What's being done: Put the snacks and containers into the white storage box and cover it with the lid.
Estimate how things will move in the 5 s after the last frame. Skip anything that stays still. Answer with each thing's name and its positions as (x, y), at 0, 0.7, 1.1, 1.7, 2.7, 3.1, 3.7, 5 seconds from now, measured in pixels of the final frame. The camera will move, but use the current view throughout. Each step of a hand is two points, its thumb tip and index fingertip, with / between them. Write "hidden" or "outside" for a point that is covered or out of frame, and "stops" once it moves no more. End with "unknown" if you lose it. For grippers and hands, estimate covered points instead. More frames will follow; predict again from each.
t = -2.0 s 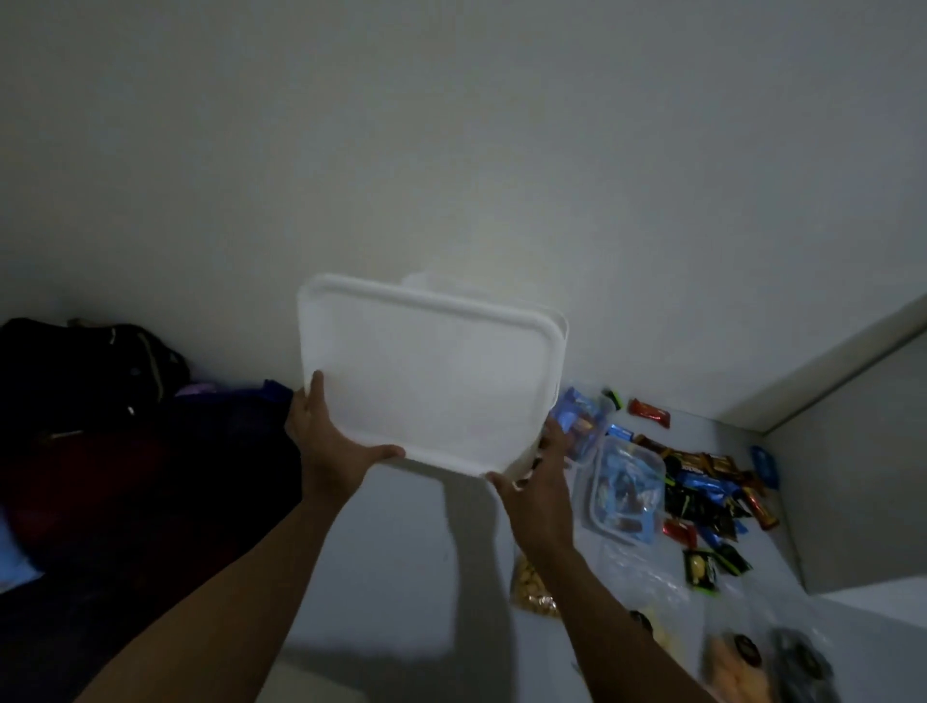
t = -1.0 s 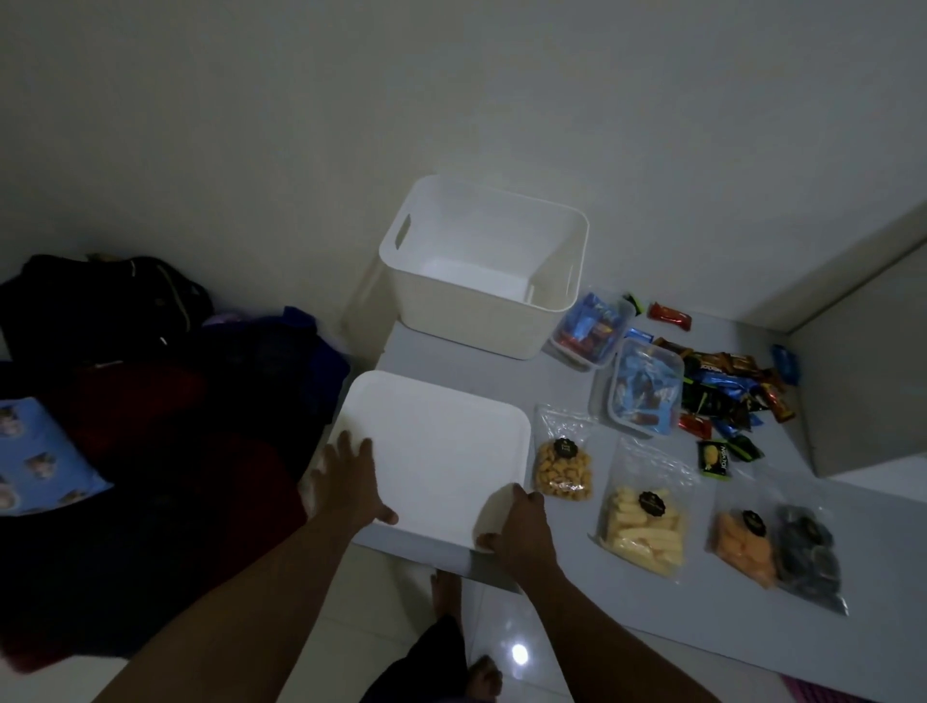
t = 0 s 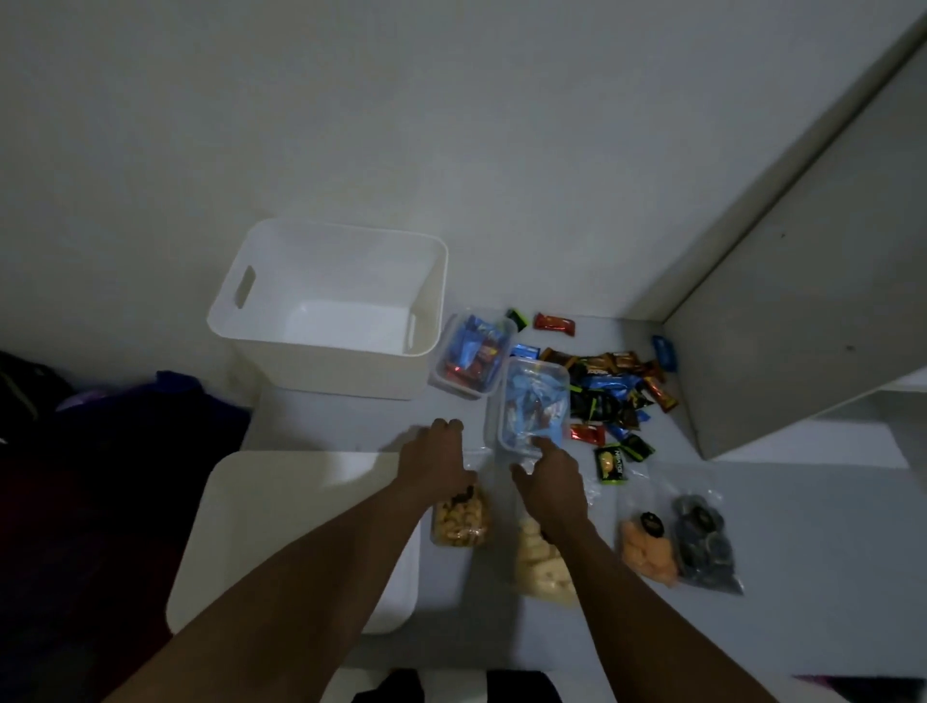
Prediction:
clear container of blue and red snacks: (472, 352) (492, 344) (523, 346) (505, 231) (306, 321) (292, 346) hidden (335, 326)
clear container of light blue snacks: (535, 406) (541, 401) (571, 369) (604, 235) (360, 313) (343, 322) (297, 319) (299, 312)
left hand: (479, 473)/(458, 427) (506, 354)/(454, 319) (530, 345)/(498, 334) (483, 210)/(471, 194) (300, 312)/(284, 291) (293, 307)/(294, 303) (261, 272)/(256, 236) (507, 497)/(473, 468)
right hand: (506, 465)/(527, 444) (549, 418)/(558, 416) (589, 391)/(592, 395) (616, 259)/(623, 264) (388, 324)/(389, 330) (370, 338)/(374, 340) (295, 318)/(312, 322) (565, 495)/(595, 495)

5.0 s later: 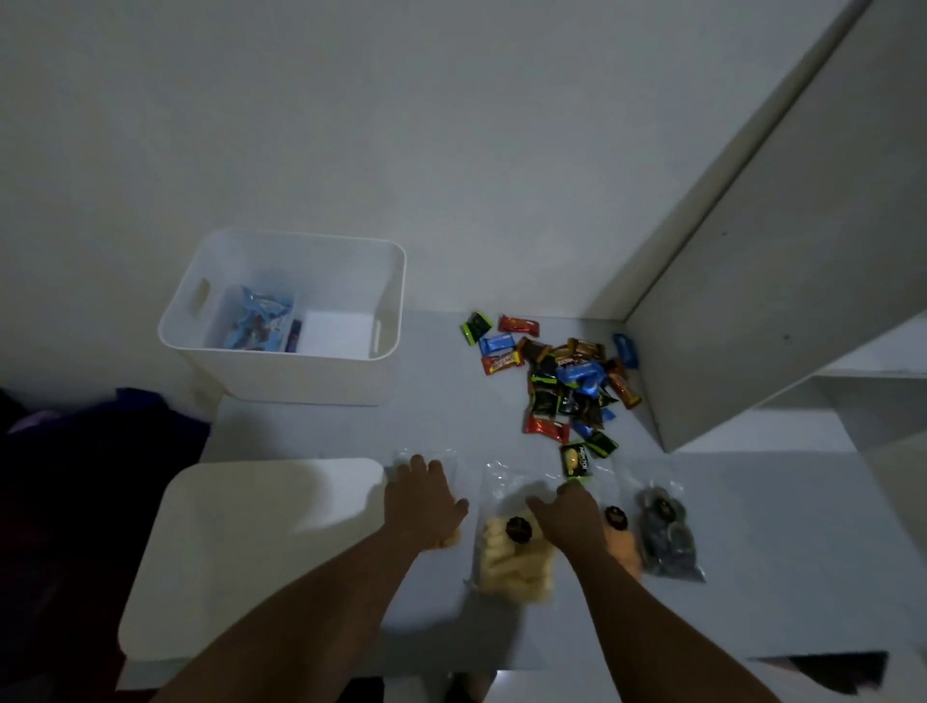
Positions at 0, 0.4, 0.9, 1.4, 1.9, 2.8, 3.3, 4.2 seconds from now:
bag of pale yellow stick snacks: (516, 544) (530, 542) (540, 508) (508, 372) (324, 257) (377, 319) (386, 303) (361, 311)
bag of dark round cookies: (666, 528) (659, 515) (651, 532) (640, 359) (397, 245) (368, 299) (372, 326) hidden
left hand: (469, 499)/(436, 473) (558, 548)/(524, 505) (573, 564)/(532, 491) (529, 386)/(512, 359) (310, 228)/(291, 233) (357, 328)/(355, 317) (366, 289)/(355, 261) (473, 546)/(447, 513)
right hand: (528, 494)/(558, 493) (623, 518)/(661, 512) (661, 549)/(681, 555) (598, 387)/(639, 370) (415, 221)/(405, 217) (358, 292)/(356, 299) (404, 248)/(422, 239) (585, 539)/(640, 530)

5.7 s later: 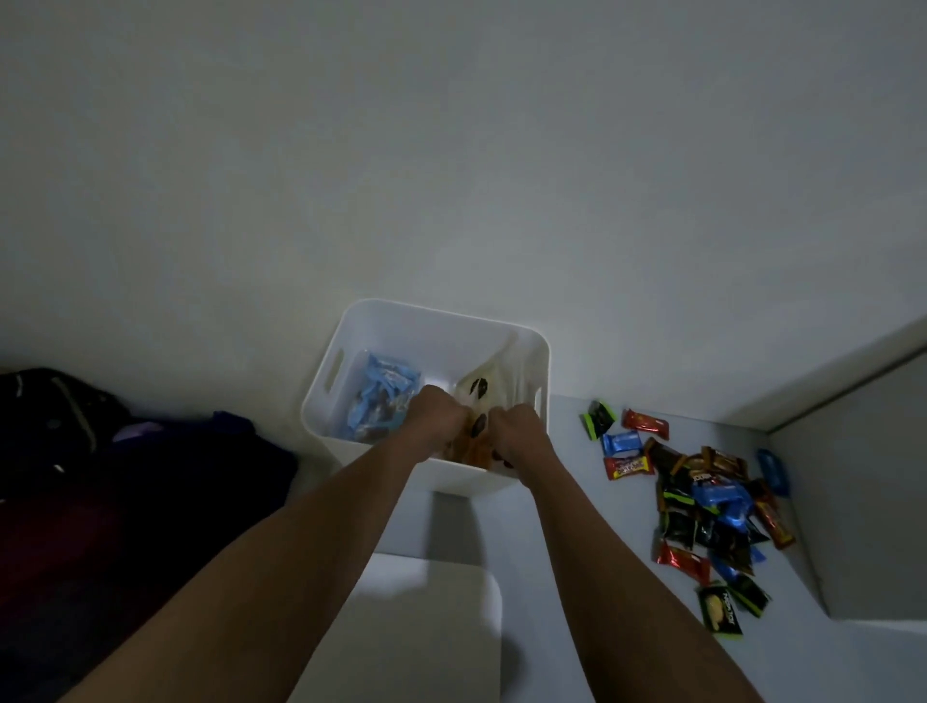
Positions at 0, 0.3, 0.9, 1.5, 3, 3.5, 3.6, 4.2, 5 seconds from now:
bag of small golden snacks: (466, 435) (463, 440) (489, 445) (532, 454) hidden hidden hidden hidden hidden
bag of orange snacks: (492, 446) (489, 443) (516, 440) (545, 445) hidden hidden hidden hidden hidden
handful of wrapped candies with blue bar: (687, 528) (687, 528) (687, 528) (687, 528) (682, 509) (685, 498) (682, 498) (702, 476) (466, 412)
handful of dark and green wrapped candies: (731, 552) (731, 552) (731, 552) (731, 552) (719, 530) (723, 518) (724, 516) (769, 479) (484, 355)
left hand: (466, 421)/(462, 427) (475, 419)/(477, 430) (508, 408)/(501, 420) (674, 452)/(659, 424) (705, 522)/(694, 504) (697, 507)/(694, 500) (690, 508)/(692, 500) (711, 507)/(725, 488) (475, 433)/(468, 420)
right hand: (489, 413)/(488, 426) (488, 431)/(497, 430) (540, 417)/(537, 413) (696, 501)/(692, 487) (717, 557)/(715, 516) (725, 517)/(722, 502) (723, 519)/(722, 496) (771, 487)/(767, 464) (474, 364)/(478, 362)

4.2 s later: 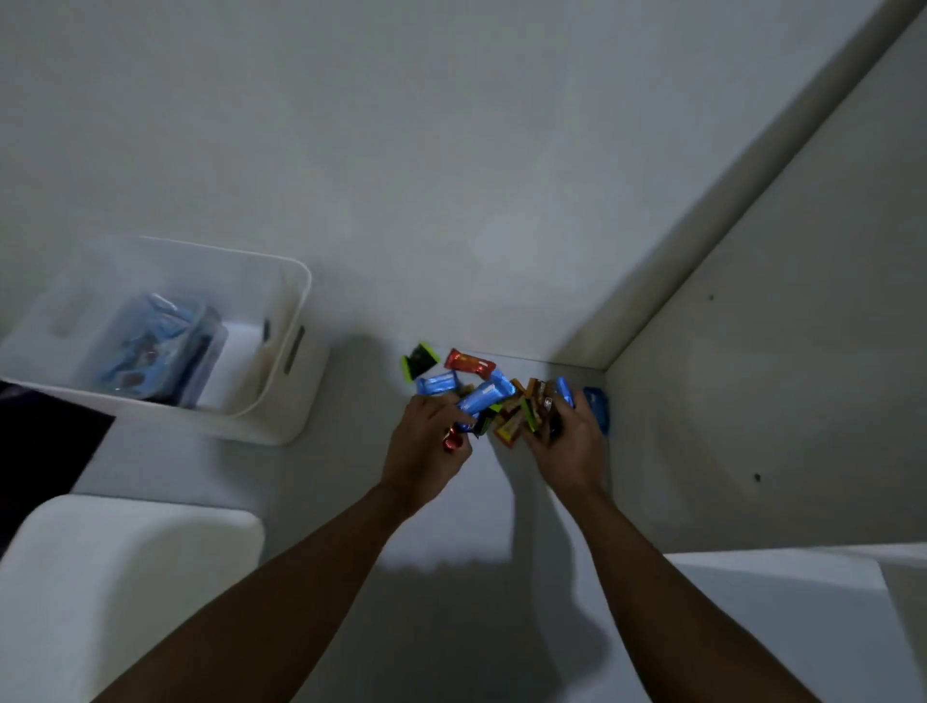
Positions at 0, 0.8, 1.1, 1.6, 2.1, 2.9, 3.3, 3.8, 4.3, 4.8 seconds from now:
handful of wrapped candies with blue bar: (466, 412) (203, 352) (221, 348) (215, 376) stops
handful of dark and green wrapped candies: (543, 413) (222, 289) (243, 300) (240, 316) (237, 332) stops
handful of red, blue and green candies: (442, 374) (442, 374) (442, 374) (442, 374) (442, 374) (451, 377) (458, 386) (467, 386) (464, 385) (447, 375)
handful of brown and gold candies: (548, 404) (548, 404) (548, 404) (548, 404) (548, 404) (523, 402) (510, 412) (508, 412) (500, 411) (500, 396)
left hand: (460, 443)/(467, 422) (192, 373)/(188, 359) (215, 370)/(206, 367) (209, 330)/(194, 333) (389, 320)/(385, 305) (472, 439)/(465, 359) (478, 415)/(472, 382) (479, 396)/(475, 373) (461, 400)/(464, 378) (453, 391)/(451, 366)
right hand: (515, 420)/(534, 397) (182, 297)/(201, 295) (197, 300)/(222, 296) (208, 257)/(228, 282) (439, 309)/(435, 327) (491, 425)/(527, 369) (492, 415)/(503, 391) (500, 411)/(504, 394) (498, 402)/(500, 390) (487, 392)/(495, 379)

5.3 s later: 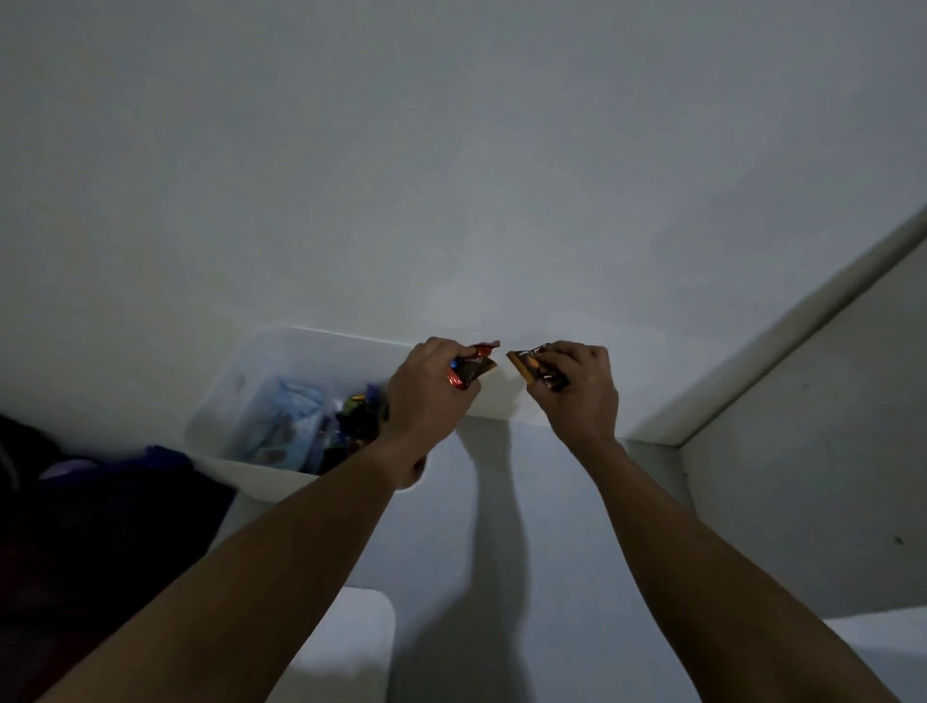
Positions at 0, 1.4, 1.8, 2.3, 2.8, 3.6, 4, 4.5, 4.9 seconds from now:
white plastic lid: (330, 659) (330, 659) (330, 659) (330, 659) (278, 658) (310, 529) (326, 442) (345, 393) (345, 395)
handful of red, blue and green candies: (468, 367) (329, 425) (326, 437) (323, 451) (323, 451) hidden hidden hidden hidden
handful of brown and gold candies: (539, 368) (353, 400) (353, 400) (353, 400) (353, 400) (353, 400) hidden hidden hidden
left hand: (474, 381)/(468, 358) (350, 442)/(344, 436) (339, 443)/(326, 428) (254, 607)/(239, 562) outside/(94, 690) outside/(110, 610) (206, 575)/(143, 489) (237, 459)/(200, 399) (237, 450)/(208, 398)
right hand: (529, 380)/(534, 357) (350, 353)/(358, 368) (359, 377)/(359, 386) (353, 590)/(354, 589) outside outside/(385, 637) (323, 580)/(403, 520) (336, 466)/(402, 444) (339, 454)/(405, 437)

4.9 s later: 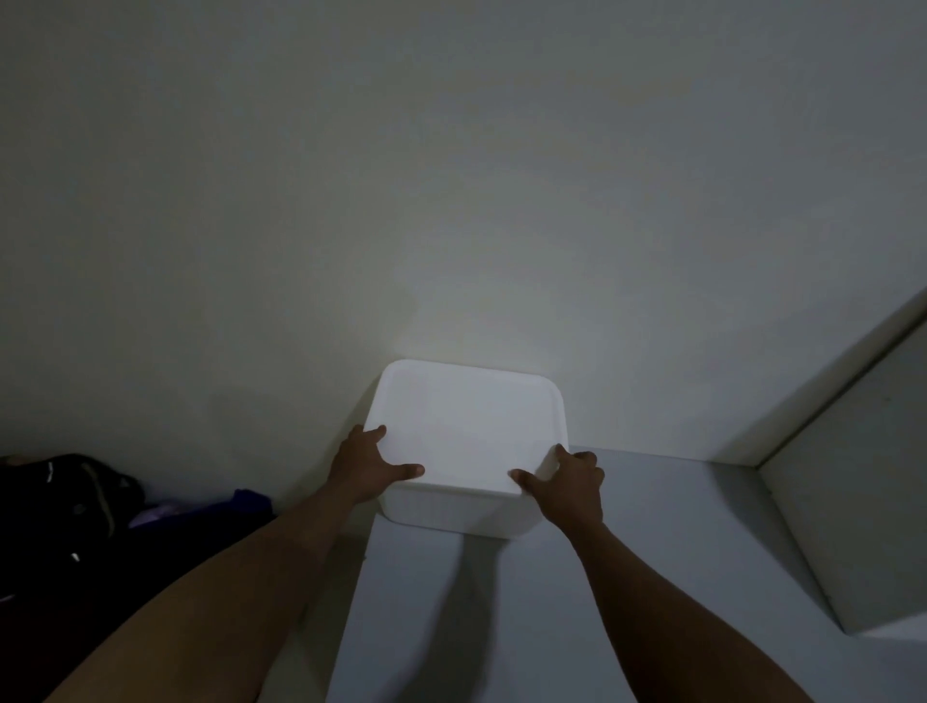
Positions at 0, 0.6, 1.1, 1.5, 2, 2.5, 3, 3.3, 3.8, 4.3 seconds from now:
white plastic lid: (466, 426) (471, 423) (467, 426) (468, 426) (471, 428) (467, 445) (473, 458) (475, 450) (472, 433) (471, 436)
left hand: (425, 467)/(379, 426) (423, 457)/(384, 425) (406, 456)/(382, 430) (408, 452)/(383, 424) (410, 454)/(384, 424) (418, 382)/(384, 370) (399, 358)/(394, 385) (405, 355)/(397, 367) (458, 450)/(431, 401) (463, 457)/(431, 402)
right hand: (512, 467)/(556, 454) (531, 463)/(570, 457) (533, 467)/(564, 462) (530, 466)/(561, 462) (529, 464)/(561, 455) (526, 403)/(561, 389) (561, 381)/(555, 409) (558, 379)/(556, 398) (492, 443)/(515, 420) (493, 445)/(518, 421)

